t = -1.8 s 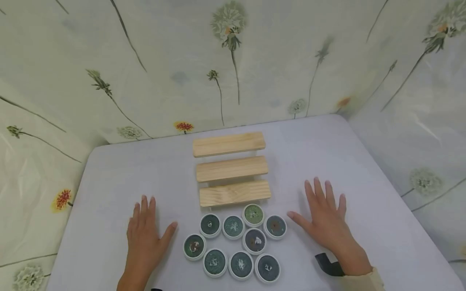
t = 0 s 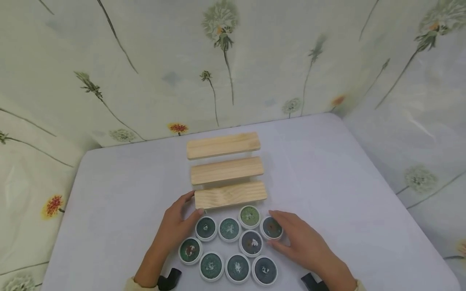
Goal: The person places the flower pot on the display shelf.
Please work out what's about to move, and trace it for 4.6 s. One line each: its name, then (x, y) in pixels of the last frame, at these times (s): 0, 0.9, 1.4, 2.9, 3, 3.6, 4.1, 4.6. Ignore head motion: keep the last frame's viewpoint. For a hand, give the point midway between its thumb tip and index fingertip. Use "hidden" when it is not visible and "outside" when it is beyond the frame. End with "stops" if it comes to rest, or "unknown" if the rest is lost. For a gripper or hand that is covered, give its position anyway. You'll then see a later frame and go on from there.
white pot with dark green top and orange center: (272, 228) (272, 227) (279, 216) (263, 136) (259, 135) (236, 137) (215, 139) (200, 142)
right hand: (276, 225) (278, 224) (283, 214) (270, 137) (266, 137) (244, 138) (226, 139) (210, 142)

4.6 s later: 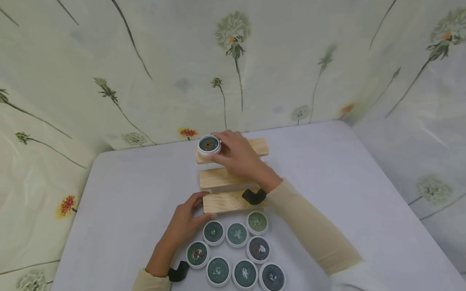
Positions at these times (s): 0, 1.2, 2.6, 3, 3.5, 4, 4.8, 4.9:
right hand: (219, 146) (219, 147) (238, 176) (254, 216) (266, 226) (263, 226) (269, 228) (269, 228)

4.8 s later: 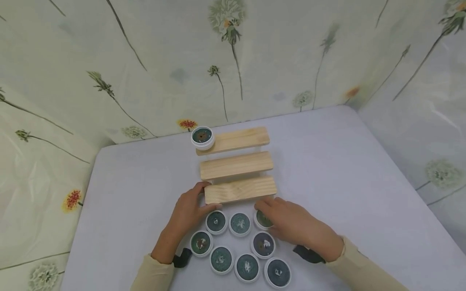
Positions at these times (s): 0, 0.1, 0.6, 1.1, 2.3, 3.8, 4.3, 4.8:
white pot with light green top: (264, 217) (264, 217) (263, 215) (254, 182) (229, 133) stops
right hand: (271, 218) (271, 218) (268, 214) (258, 183) (238, 132) (237, 134) (252, 154) (245, 222)

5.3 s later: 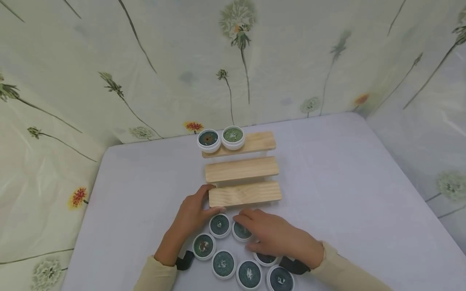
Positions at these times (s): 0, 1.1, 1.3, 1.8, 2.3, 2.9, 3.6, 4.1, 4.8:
white pot with teal top and white marking: (242, 230) (249, 220) (254, 205) (261, 166) (264, 139) (261, 134) stops
right hand: (250, 229) (255, 217) (259, 204) (268, 168) (271, 139) (268, 134) (280, 150) (272, 200) (269, 240)

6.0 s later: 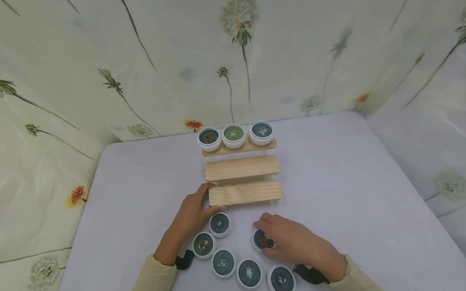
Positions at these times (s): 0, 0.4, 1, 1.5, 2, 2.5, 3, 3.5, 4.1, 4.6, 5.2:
white pot with dark navy top: (264, 239) (267, 230) (265, 230) (243, 205) (222, 175) (218, 169) stops
right hand: (267, 235) (267, 225) (272, 227) (251, 203) (231, 175) (229, 169) (227, 169) (228, 170) (236, 208) (230, 227) (233, 227)

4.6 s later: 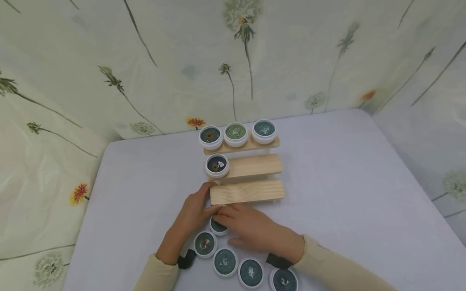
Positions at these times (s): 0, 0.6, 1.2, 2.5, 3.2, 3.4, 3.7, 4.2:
white pot with dark green top and white center: (219, 224) (227, 230) (239, 235) (250, 175) (244, 162) stops
right hand: (231, 226) (235, 226) (247, 233) (258, 177) (254, 163) (253, 163) (251, 164) (259, 169)

